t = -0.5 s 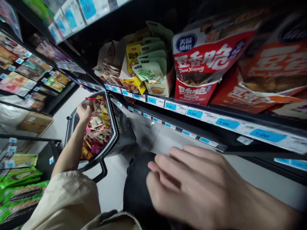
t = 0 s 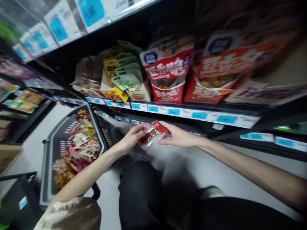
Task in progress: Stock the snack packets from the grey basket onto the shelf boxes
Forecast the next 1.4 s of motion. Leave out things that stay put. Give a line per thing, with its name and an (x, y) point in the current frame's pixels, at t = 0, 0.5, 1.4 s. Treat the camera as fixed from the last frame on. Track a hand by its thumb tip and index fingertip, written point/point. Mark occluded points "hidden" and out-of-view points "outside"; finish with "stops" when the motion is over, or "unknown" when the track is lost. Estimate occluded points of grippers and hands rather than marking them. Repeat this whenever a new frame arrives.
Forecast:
small clear snack packet with red top: (153, 134) (163, 139) (165, 136)
left hand: (147, 135)/(149, 131) (162, 129)/(165, 136) (168, 146)/(163, 138)
right hand: (158, 144)/(150, 126) (162, 130)/(165, 127) (164, 129)/(165, 124)

